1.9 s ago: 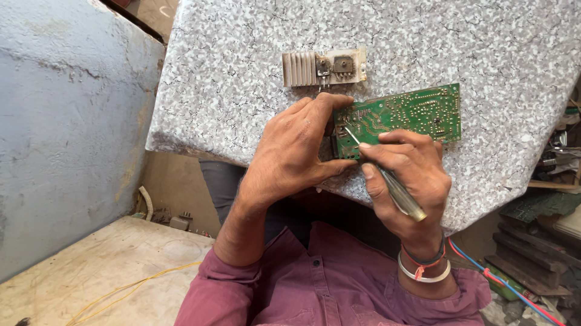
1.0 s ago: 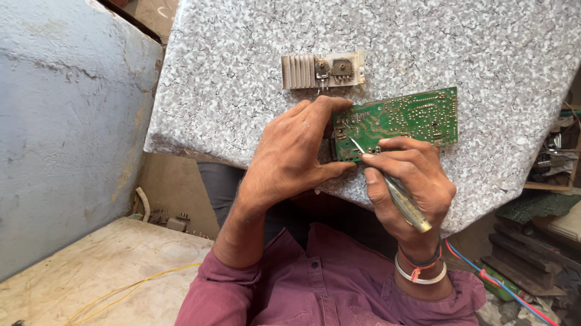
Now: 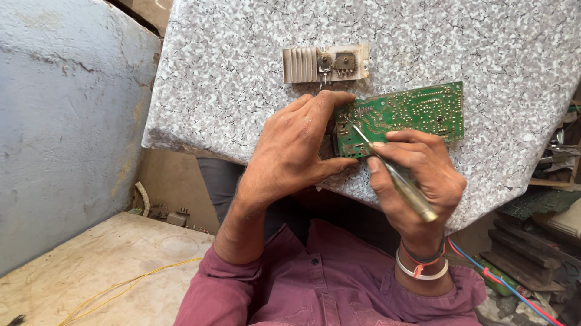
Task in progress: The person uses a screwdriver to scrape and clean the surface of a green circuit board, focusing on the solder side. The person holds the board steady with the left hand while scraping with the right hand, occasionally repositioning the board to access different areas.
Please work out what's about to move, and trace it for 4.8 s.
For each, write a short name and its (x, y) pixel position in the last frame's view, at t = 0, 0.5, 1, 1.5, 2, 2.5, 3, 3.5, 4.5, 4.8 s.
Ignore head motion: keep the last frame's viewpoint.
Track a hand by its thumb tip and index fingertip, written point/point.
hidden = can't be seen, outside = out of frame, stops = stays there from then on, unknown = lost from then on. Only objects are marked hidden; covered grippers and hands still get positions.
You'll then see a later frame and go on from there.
clear-handled tester screwdriver: (393, 173) (397, 173) (401, 179) (391, 171) (412, 187) (407, 178) (406, 179) (398, 182) (389, 179) (398, 175)
right hand: (372, 158)/(379, 146) (372, 158)/(381, 144) (376, 160)/(384, 150) (367, 159)/(377, 147) (392, 165)/(398, 158) (386, 156)/(392, 147) (385, 157)/(389, 147) (376, 160)/(382, 152) (372, 159)/(376, 150) (376, 156)/(381, 144)

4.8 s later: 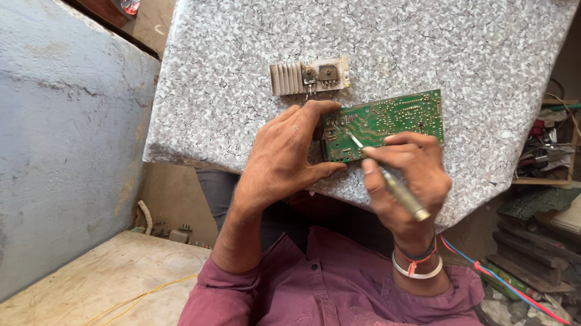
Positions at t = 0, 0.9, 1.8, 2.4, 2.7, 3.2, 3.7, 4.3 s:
clear-handled tester screwdriver: (388, 177) (387, 179) (374, 184) (371, 187) (373, 184) (369, 182) (376, 186) (370, 178)
right hand: (366, 160)/(369, 148) (365, 162)/(367, 152) (351, 170)/(354, 160) (348, 175)/(351, 163) (352, 171)/(355, 159) (348, 171)/(350, 158) (351, 170)/(353, 160) (346, 170)/(349, 152)

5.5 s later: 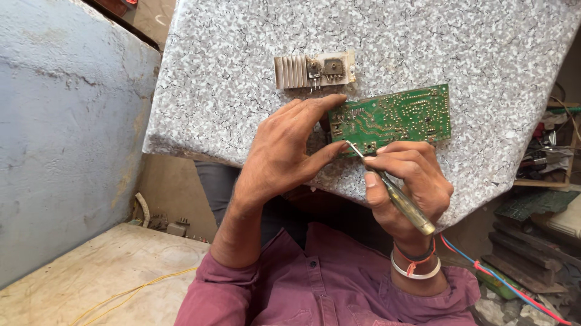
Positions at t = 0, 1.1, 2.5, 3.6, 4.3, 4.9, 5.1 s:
green circuit board: (389, 120) (390, 124) (383, 123) (366, 132) stops
clear-handled tester screwdriver: (390, 187) (396, 187) (433, 170) (432, 184) (412, 199) (409, 193) (410, 193)
left hand: (344, 147)/(339, 95) (330, 128)/(340, 107) (333, 159)/(340, 92) (352, 157)/(328, 73) (345, 170)/(338, 77) (343, 164)/(337, 81) (342, 162)/(336, 87)
right hand: (367, 168)/(374, 159) (374, 168)/(378, 157) (419, 154)/(424, 140) (417, 154)/(405, 139) (381, 178)/(380, 168) (376, 172)/(375, 167) (377, 174)/(375, 169)

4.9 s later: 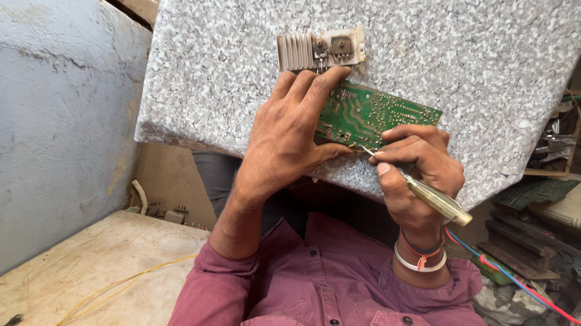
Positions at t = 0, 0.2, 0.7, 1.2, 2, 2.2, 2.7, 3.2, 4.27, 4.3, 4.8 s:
clear-handled tester screwdriver: (415, 185) (415, 185) (412, 184) (417, 188) (397, 169) (428, 201) (399, 188) (394, 187) (423, 195) (424, 195) (428, 193)
left hand: (346, 154)/(342, 65) (344, 152)/(341, 72) (347, 156)/(340, 74) (348, 154)/(340, 75) (354, 156)/(342, 75) (357, 159)/(345, 78) (357, 159)/(345, 82) (352, 155)/(345, 80) (350, 163)/(339, 81) (351, 164)/(339, 81) (347, 160)/(338, 78)
right hand: (381, 162)/(379, 157) (381, 165)/(379, 159) (379, 164)/(376, 160) (386, 164)/(381, 163) (374, 162)/(384, 140) (389, 160)/(388, 146) (365, 162)/(375, 159) (361, 167)/(369, 161) (387, 163)/(399, 168) (388, 163)/(399, 168) (392, 160)/(402, 167)

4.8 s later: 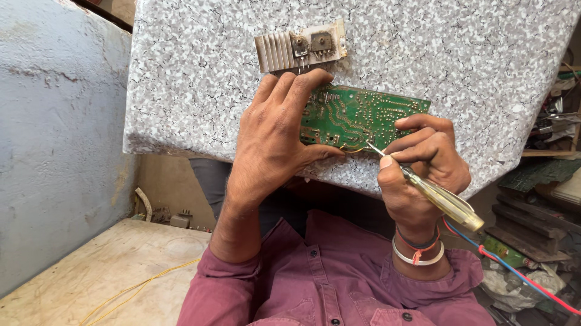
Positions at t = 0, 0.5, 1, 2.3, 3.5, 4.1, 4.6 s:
clear-handled tester screwdriver: (424, 186) (420, 185) (411, 179) (428, 174) (417, 182) (420, 178) (421, 177)
left hand: (340, 157)/(324, 75) (340, 151)/(319, 71) (342, 152)/(318, 73) (350, 154)/(318, 72) (345, 139)/(321, 73) (346, 138)/(321, 71) (346, 134)/(321, 71)
right hand: (386, 154)/(396, 160) (381, 152)/(397, 157) (376, 150)/(388, 157) (396, 147)/(407, 148) (376, 161)/(388, 166) (377, 154)/(390, 159) (376, 154)/(388, 160)

